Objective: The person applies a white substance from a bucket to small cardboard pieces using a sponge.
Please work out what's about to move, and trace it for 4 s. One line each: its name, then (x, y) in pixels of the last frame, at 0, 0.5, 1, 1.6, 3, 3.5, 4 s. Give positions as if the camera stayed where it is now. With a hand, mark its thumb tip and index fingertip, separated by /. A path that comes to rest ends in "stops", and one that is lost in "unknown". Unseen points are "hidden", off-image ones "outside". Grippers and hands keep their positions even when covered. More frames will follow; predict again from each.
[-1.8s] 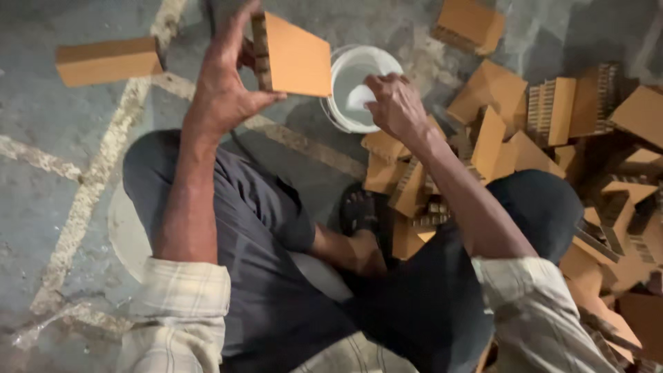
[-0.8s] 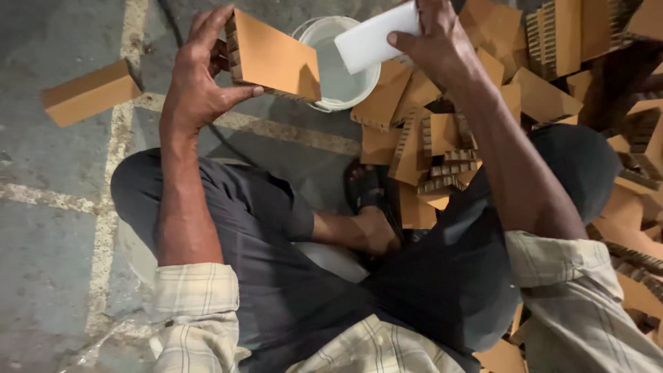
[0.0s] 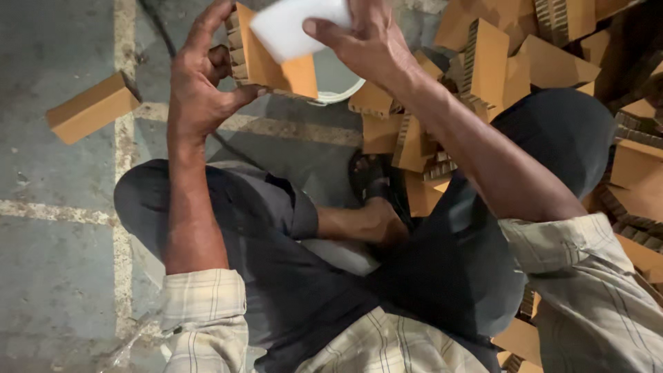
white foam sponge: (298, 25) (336, 54) (309, 33) (320, 83) hidden hidden (350, 44)
brown honeycomb cardboard piece: (271, 60) (275, 60) (281, 67) (280, 58) (286, 64) (284, 64) (280, 59)
left hand: (271, 88)/(232, 11) (273, 91)/(237, 17) (277, 93)/(237, 39) (274, 91)/(244, 44) (277, 86)/(248, 37) (273, 82)/(243, 39) (266, 81)/(234, 36)
right hand: (312, 31)/outside (338, 61)/(341, 32) (321, 40)/outside (343, 87)/(323, 65) unknown

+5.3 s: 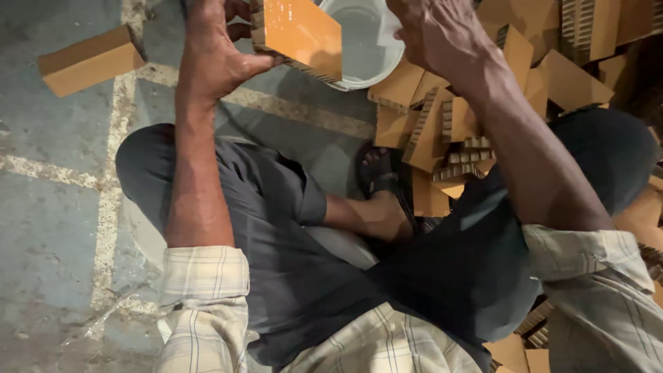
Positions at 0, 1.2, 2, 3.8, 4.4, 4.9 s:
white foam sponge: hidden (324, 31) (328, 27) (367, 45) (366, 48) (365, 51)
left hand: (282, 50)/(258, 0) (288, 55)/outside (285, 54)/outside (286, 53)/outside (286, 58)/(271, 5) (283, 53)/outside

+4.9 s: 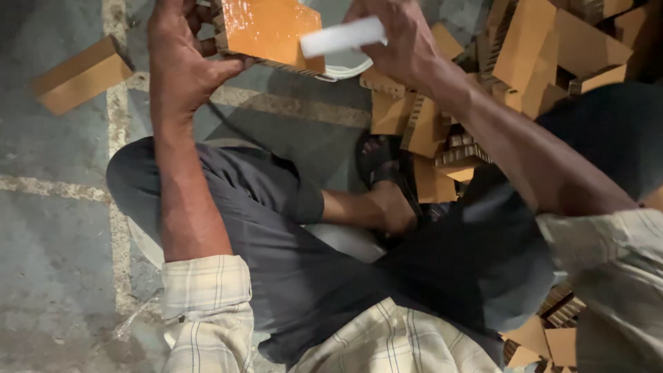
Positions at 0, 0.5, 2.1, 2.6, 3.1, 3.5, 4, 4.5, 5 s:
white foam sponge: (343, 37) (319, 47) hidden hidden (336, 10) outside hidden hidden hidden
brown honeycomb cardboard piece: (271, 33) (274, 32) (279, 38) (276, 40) (271, 38) (264, 30) outside outside outside
left hand: (254, 52)/outside (256, 51)/(232, 6) (259, 51)/(233, 7) (258, 53)/(235, 1) (251, 49)/outside (247, 54)/(211, 13) (262, 35)/outside outside (437, 46)/(434, 23)
right hand: (354, 38)/(351, 21) (337, 40)/(330, 29) unknown

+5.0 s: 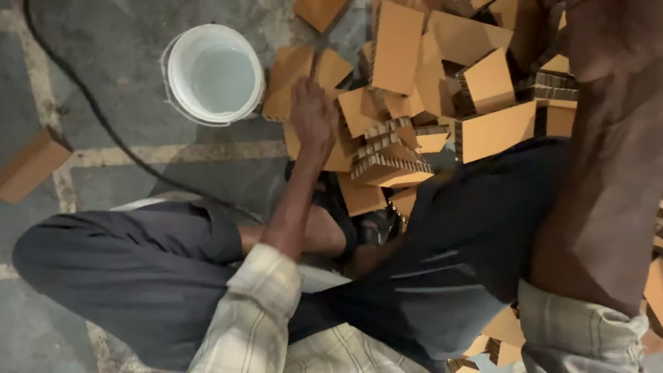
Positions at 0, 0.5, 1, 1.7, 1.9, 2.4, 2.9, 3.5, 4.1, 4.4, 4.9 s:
white foam sponge: hidden hidden hidden outside outside (216, 90) (235, 98) (245, 69) (266, 77) (266, 70) (226, 80)
brown honeycomb cardboard piece: (286, 82) (301, 92) (317, 109) (326, 136) (214, 117) (77, 130) (110, 114) (138, 115) (144, 123) (153, 124) (153, 127)
left hand: (321, 93)/(312, 75) (336, 93)/(314, 69) (349, 102)/(335, 90) (337, 157)/(336, 128) (219, 144)/(197, 118) (75, 146)/(96, 125) (121, 133)/(104, 123) (160, 144)/(101, 123) (162, 145)/(83, 117) (171, 145)/(82, 107) (173, 151)/(86, 108)
right hand: (610, 15)/(626, 4) (607, 2)/outside outside outside outside (227, 95)/(209, 64) (245, 98)/(227, 77) (248, 66)/(252, 53) (271, 72)/(280, 59) (274, 65)/(278, 53) (233, 73)/(247, 31)

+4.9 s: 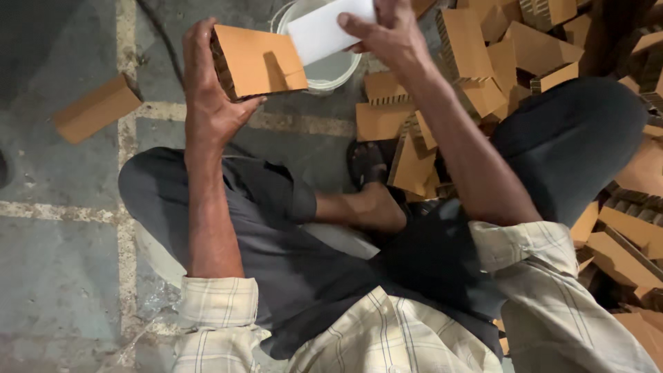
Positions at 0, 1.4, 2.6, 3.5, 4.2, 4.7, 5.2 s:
white foam sponge: (330, 29) (294, 26) (320, 61) (272, 63) (306, 27) (328, 51) (319, 70)
brown honeycomb cardboard piece: (259, 62) (254, 56) (247, 59) (234, 49) (252, 60) (248, 59) (246, 65)
left hand: (265, 93)/(215, 23) (265, 90)/(210, 23) (251, 84)/(187, 27) (259, 85)/(194, 25) (252, 90)/(195, 20) (255, 88)/(194, 23) (257, 95)/(198, 31)
right hand: (346, 22)/outside (294, 36)/outside (320, 68)/(340, 35) (283, 72)/(307, 26) (306, 33)/outside (326, 49)/(360, 15) (316, 67)/(329, 36)

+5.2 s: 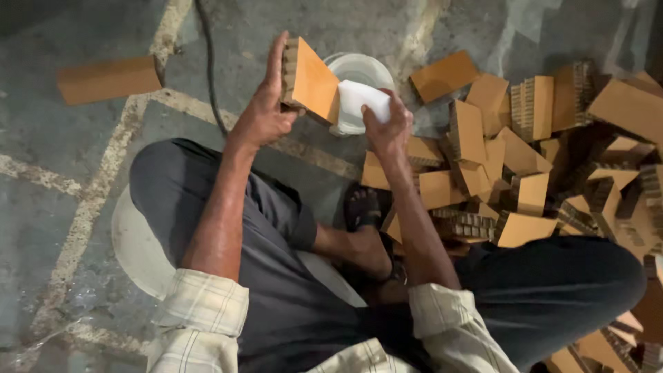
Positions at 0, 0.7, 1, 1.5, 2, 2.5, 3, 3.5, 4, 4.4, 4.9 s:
white foam sponge: (364, 106) (364, 105) (366, 97) (378, 107) (398, 98) (357, 77) (361, 103) (349, 85) (375, 48) (357, 52) (367, 69)
right hand: (362, 102)/(381, 82) (368, 113)/(374, 89) (373, 103)/(375, 80) (383, 112)/(391, 91) (403, 116)/(412, 107) (366, 89)/(376, 66) (371, 110)/(376, 86) (360, 97)/(369, 75) (377, 69)/(399, 44) (361, 66)/(381, 40) (365, 85)/(383, 58)

